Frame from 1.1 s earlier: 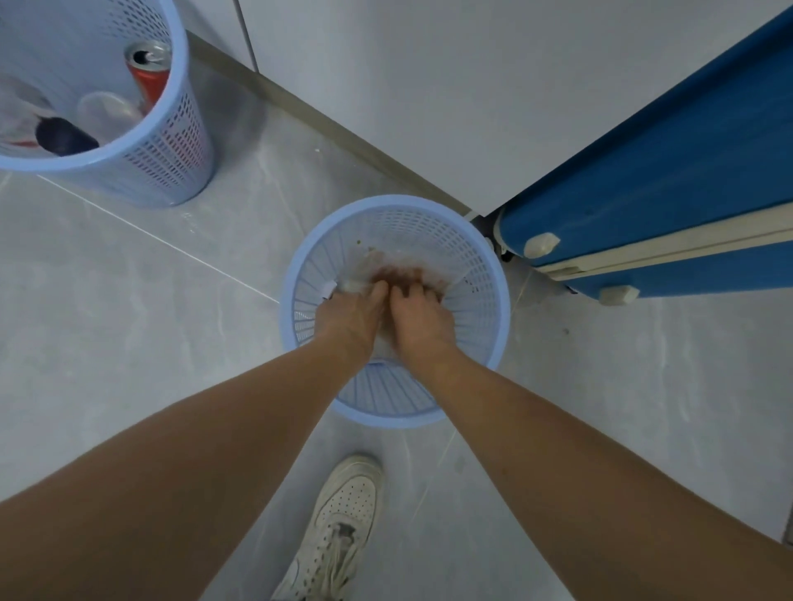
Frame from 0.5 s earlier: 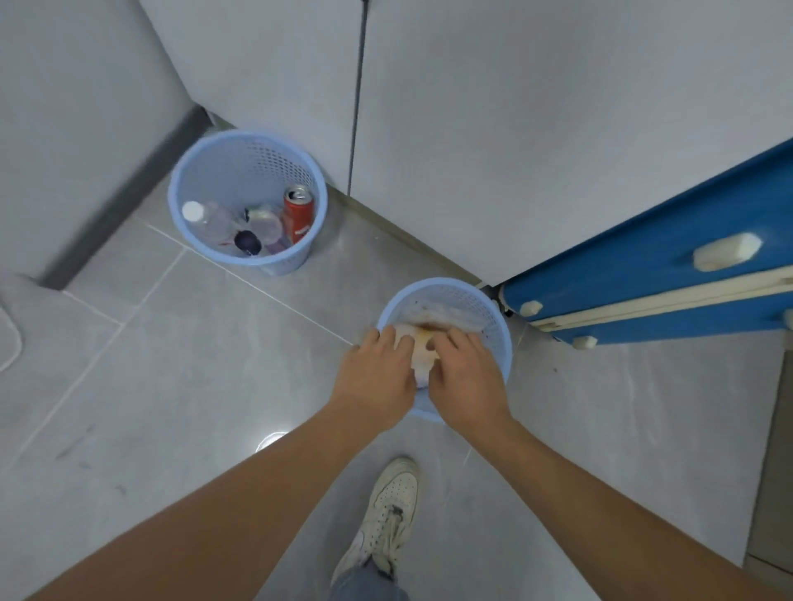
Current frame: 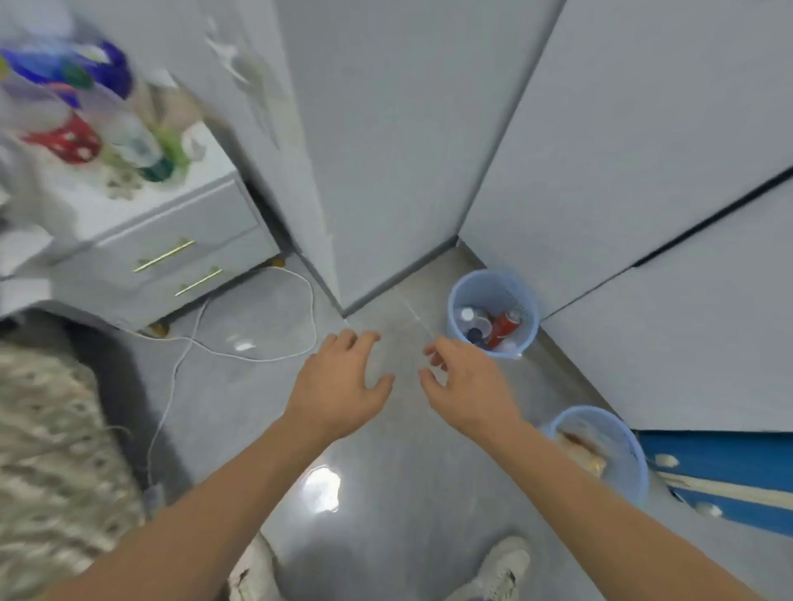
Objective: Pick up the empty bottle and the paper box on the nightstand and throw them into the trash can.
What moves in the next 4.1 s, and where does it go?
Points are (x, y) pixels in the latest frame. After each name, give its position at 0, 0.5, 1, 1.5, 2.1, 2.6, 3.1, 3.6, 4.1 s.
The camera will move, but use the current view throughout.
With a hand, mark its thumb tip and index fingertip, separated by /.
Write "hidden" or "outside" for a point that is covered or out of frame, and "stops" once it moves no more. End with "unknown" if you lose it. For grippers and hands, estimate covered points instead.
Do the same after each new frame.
clear bottle with yellow cap: (56, 124) (56, 124) (56, 124) (72, 139) (352, 295) (483, 287) (481, 295) (468, 300) (468, 300)
clear bottle with dark green cap: (128, 134) (128, 134) (128, 134) (135, 145) (428, 316) (514, 303) (492, 321) stops
left hand: (393, 371)/(379, 334) outside outside (26, 95)/(20, 84) (352, 272)/(349, 263) (485, 282)/(487, 275) (489, 283)/(483, 279) (285, 250)/(286, 248) (4, 148)/outside
right hand: (423, 370)/(426, 356) (11, 329)/(41, 329) (53, 77)/(48, 14) (94, 114)/(98, 93) (432, 309)/(446, 300) (528, 300)/(537, 293) (508, 291)/(512, 288) (322, 257)/(327, 255) (118, 154)/(120, 134)

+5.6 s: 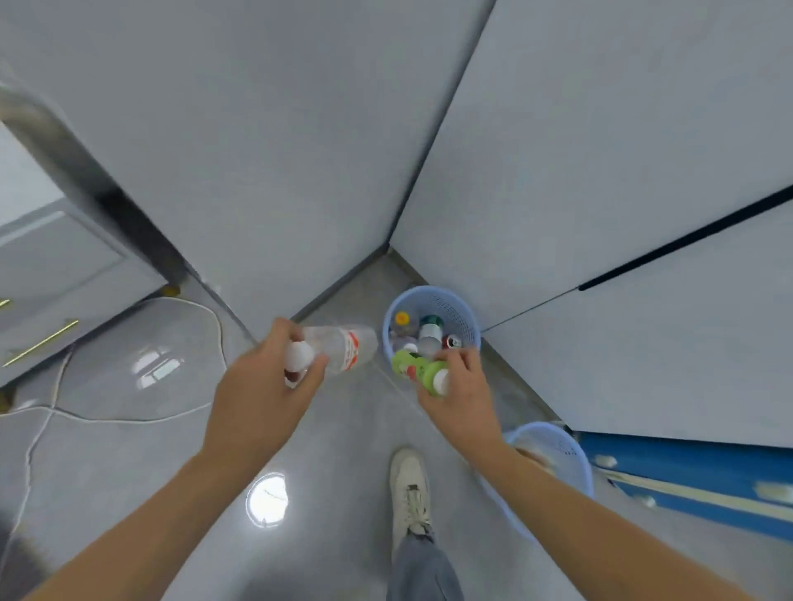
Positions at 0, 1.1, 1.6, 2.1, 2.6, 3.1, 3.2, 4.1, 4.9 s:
clear bottle with white cap and red-white label: (332, 349) (423, 339) stops
lime green bottle: (421, 369) (449, 339) stops
long white paper box: outside outside outside outside outside outside outside (604, 563) (575, 511)
long white paper box: outside outside outside outside outside outside outside (487, 545) (532, 500)
left hand: (327, 356)/(302, 348) (411, 331)/(387, 323) outside outside outside outside outside outside/(480, 536) (575, 527)/(541, 507)
right hand: (416, 384)/(435, 363) (408, 339)/(416, 325) outside outside outside outside outside outside/(609, 550) (570, 529)/(568, 519)

